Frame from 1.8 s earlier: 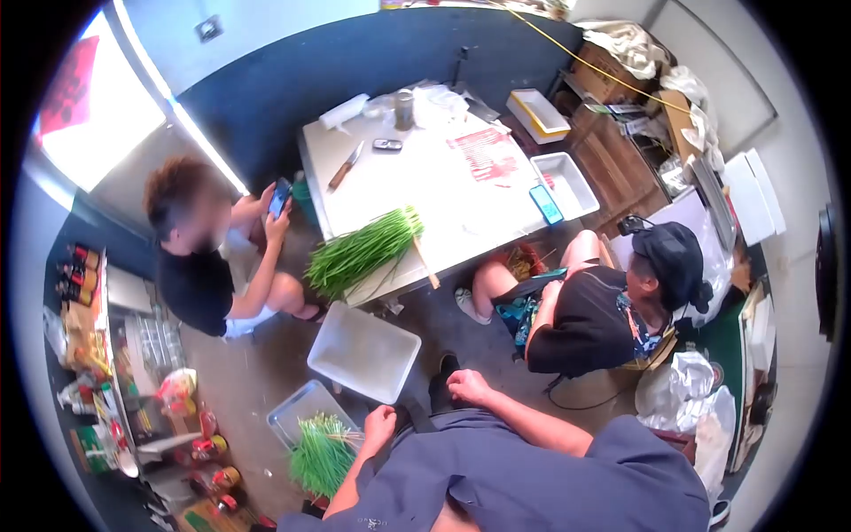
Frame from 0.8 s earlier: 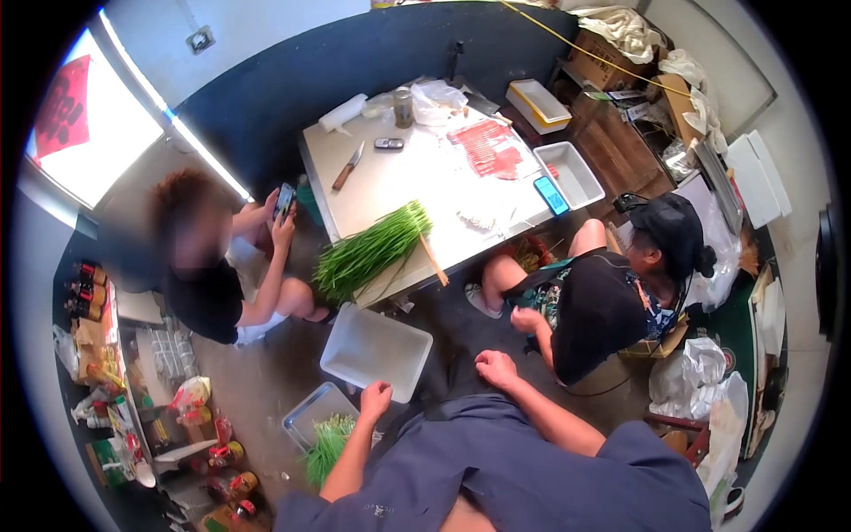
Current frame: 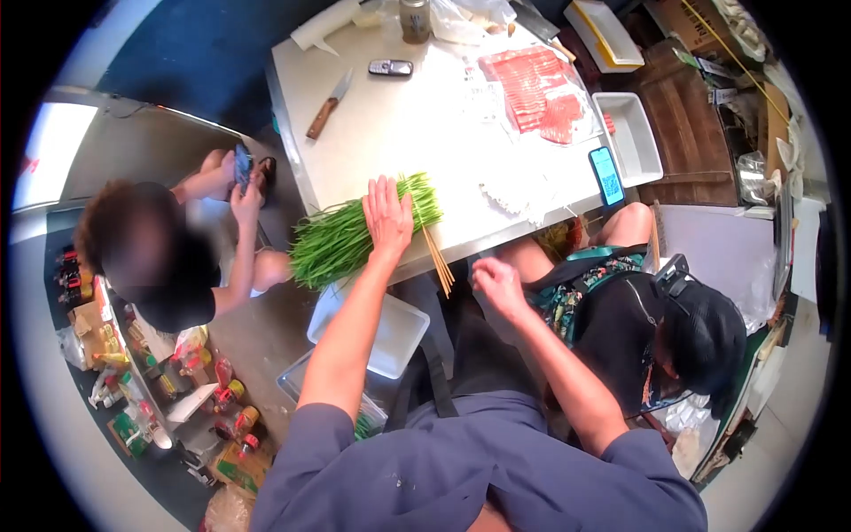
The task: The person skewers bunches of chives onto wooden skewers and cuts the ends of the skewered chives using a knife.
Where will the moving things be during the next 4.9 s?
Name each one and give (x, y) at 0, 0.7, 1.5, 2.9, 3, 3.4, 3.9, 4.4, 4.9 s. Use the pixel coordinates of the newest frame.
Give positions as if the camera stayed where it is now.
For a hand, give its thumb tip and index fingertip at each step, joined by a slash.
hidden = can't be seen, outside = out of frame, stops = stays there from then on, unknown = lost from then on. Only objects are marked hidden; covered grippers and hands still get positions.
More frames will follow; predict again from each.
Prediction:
cleaver with wooden handle: (537, 23) (537, 23) (537, 23) (543, 19) (553, 25) (518, 81) (427, 199) (411, 196) (415, 195)
right hand: (479, 271)/(474, 268) (434, 255)/(435, 228) (472, 214)/(469, 209) (566, 41)/(569, 37) (569, 47)/(577, 46) (539, 145)/(544, 146) (452, 260)/(458, 246) (442, 250)/(447, 230) (442, 249)/(447, 227)

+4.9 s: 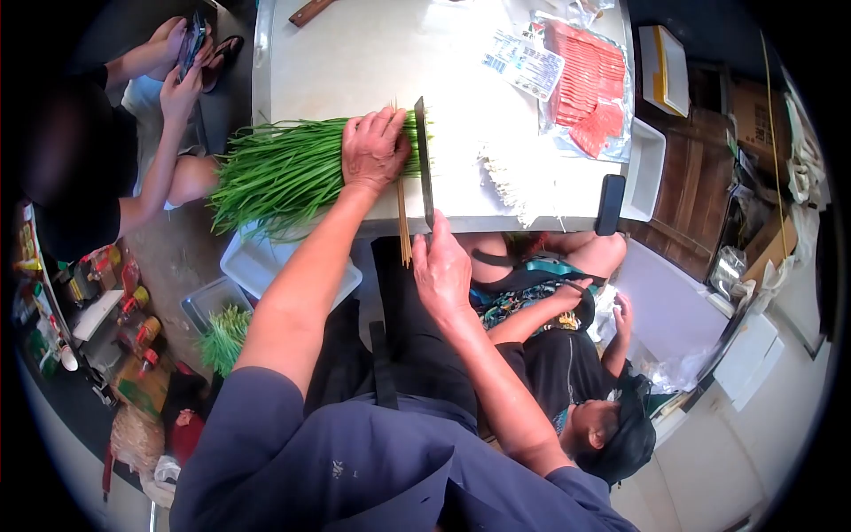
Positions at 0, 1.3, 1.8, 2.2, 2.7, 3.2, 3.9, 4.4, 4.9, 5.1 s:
bunch of chives on wooden skewers: (332, 160) (333, 158) (331, 158) (333, 160) (336, 153) (340, 152) (346, 148) stops
cleaver with wooden handle: (424, 166) (426, 155) (419, 124) (431, 125) (435, 97) (440, 126) (441, 134) (459, 148) (456, 139) (457, 135)
right hand: (421, 236)/(437, 210) (426, 232)/(435, 208) (429, 195)/(429, 182) (421, 197)/(428, 187) (418, 168)/(423, 163) (421, 195)/(426, 191) (419, 198)/(420, 196) (432, 204)/(432, 195) stops

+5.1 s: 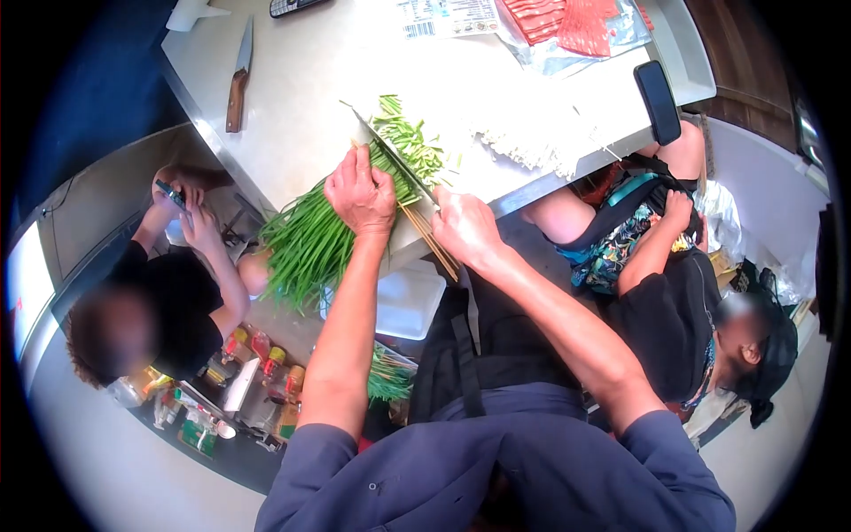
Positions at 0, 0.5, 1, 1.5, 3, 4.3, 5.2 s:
bunch of chives on wooden skewers: (332, 210) (328, 216) (324, 218) (326, 217) (326, 220) (334, 219) (324, 240)
cleaver with wooden handle: (396, 158) (402, 147) (392, 151) (419, 172) (398, 156) (363, 105) (355, 112)
left hand: (374, 169)/(363, 144) (373, 168)/(364, 146) (374, 168)/(362, 146) (374, 167)/(364, 145) (372, 169)/(363, 148) (368, 172)/(354, 151) (314, 263)/(326, 240)
right hand: (440, 212)/(439, 200) (438, 206)/(437, 193) (435, 205)/(437, 192) (458, 233)/(458, 224) (443, 206)/(446, 196) (424, 146)/(396, 121) (351, 263)/(309, 204)

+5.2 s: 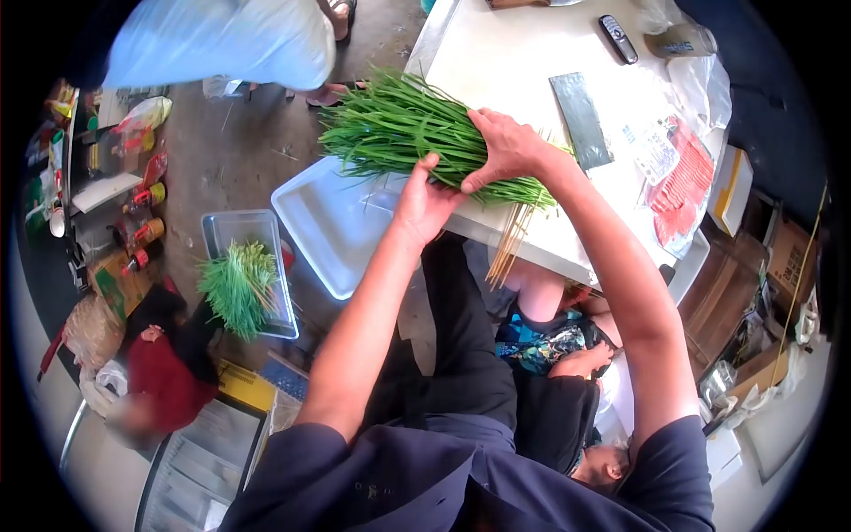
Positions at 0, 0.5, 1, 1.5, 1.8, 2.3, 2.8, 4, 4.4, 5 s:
bunch of chives on wooden skewers: (459, 149) (457, 143) (456, 146) (463, 143) (458, 144) (472, 148) (483, 153) (485, 152) stops
cleaver with wooden handle: (582, 124) (582, 124) (582, 124) (582, 124) (582, 124) (582, 124) (579, 122) (463, 163) (458, 163) (456, 169)
left hand: (434, 153)/(449, 149) (424, 131)/(458, 122) (487, 249)/(477, 201) (441, 158)/(463, 106) (425, 151)/(443, 111) (424, 152)/(436, 122) (424, 151)/(435, 122) (424, 152)/(434, 124) (425, 149)/(434, 124) (426, 145)/(435, 125)
right hand: (467, 190)/(474, 113) (480, 186)/(468, 114) (480, 168)/(470, 116) (482, 166)/(469, 121) (483, 171)/(470, 119) (510, 162)/(523, 123) (582, 184)/(586, 172) (441, 228)/(448, 219) (433, 228)/(443, 216) (436, 233)/(444, 226)

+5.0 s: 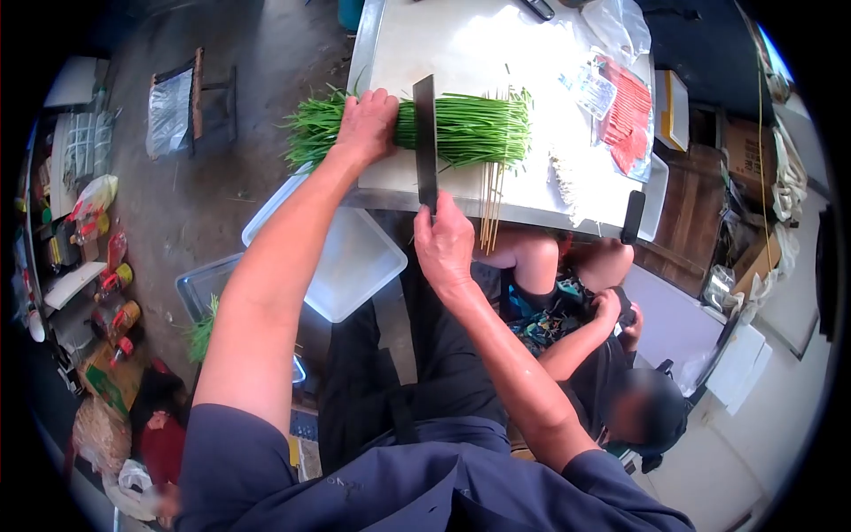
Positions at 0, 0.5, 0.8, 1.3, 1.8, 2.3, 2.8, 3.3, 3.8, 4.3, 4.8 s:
bunch of chives on wooden skewers: (449, 129) (448, 128) (449, 127) (457, 125) (469, 125) (469, 125) (469, 125) (469, 125) (469, 125) (469, 125) (449, 138)
cleaver with wooden handle: (425, 144) (424, 140) (422, 125) (414, 96) (406, 130) (399, 162) (358, 218) (401, 201) (534, 184) (571, 115) (540, 82)
handful of chive leaf tips: hidden hidden hidden (343, 126) (338, 137) (348, 137) (318, 217) (327, 186) (420, 9) (424, 31) (424, 31)
left hand: (387, 135)/(391, 114) (384, 133)/(391, 112) (382, 133)/(391, 115) (383, 136)/(391, 113) (373, 139)/(375, 118) (370, 137)/(348, 112) (317, 201)/(315, 185) (312, 170)/(337, 151) (454, 11)/outside (469, 33)/(454, 17) (511, 193)/(480, 184)
right hand: (425, 206)/(431, 197) (422, 204)/(433, 203) (422, 190)/(433, 189) (414, 151)/(420, 149) (415, 189)/(422, 186) (401, 208)/(407, 210) (379, 269)/(379, 259) (417, 267)/(413, 260) (531, 241)/(529, 242) (567, 154)/(565, 157) (536, 107)/(540, 111)

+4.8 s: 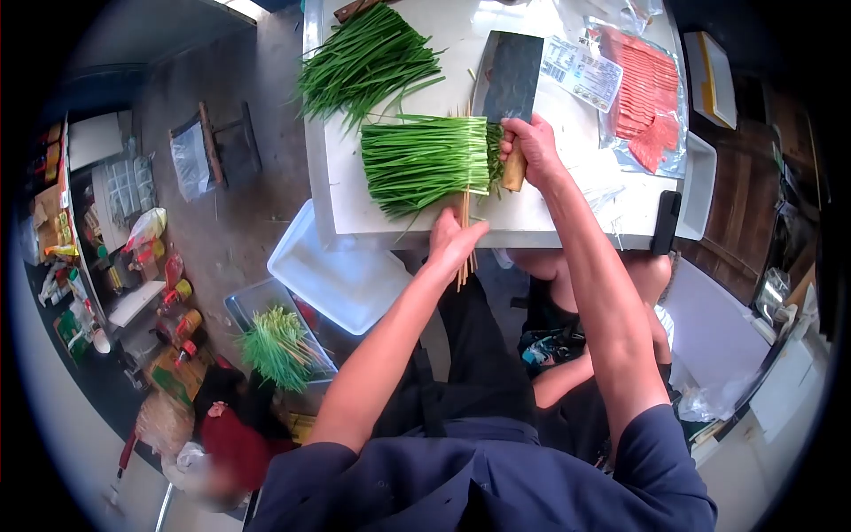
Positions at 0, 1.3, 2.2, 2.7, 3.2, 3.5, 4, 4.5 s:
bunch of chives on wooden skewers: (428, 162) (324, 295) (317, 349) (320, 359) (327, 358) (326, 385) (338, 327) (341, 256)
left hand: (485, 225)/(459, 212) (383, 358)/(378, 350) (316, 407)/(319, 403) (283, 408)/(270, 388) (270, 361)/(265, 341) (275, 352)/(299, 356) (291, 352)/(309, 321) (303, 275)/(317, 262)
right hand: (502, 120)/(509, 123) (333, 385)/(335, 363) (330, 402)/(330, 396) (343, 403)/(341, 396) (341, 405)/(339, 400) (326, 427)/(322, 423) (334, 321)/(338, 323) (325, 239)/(325, 236)

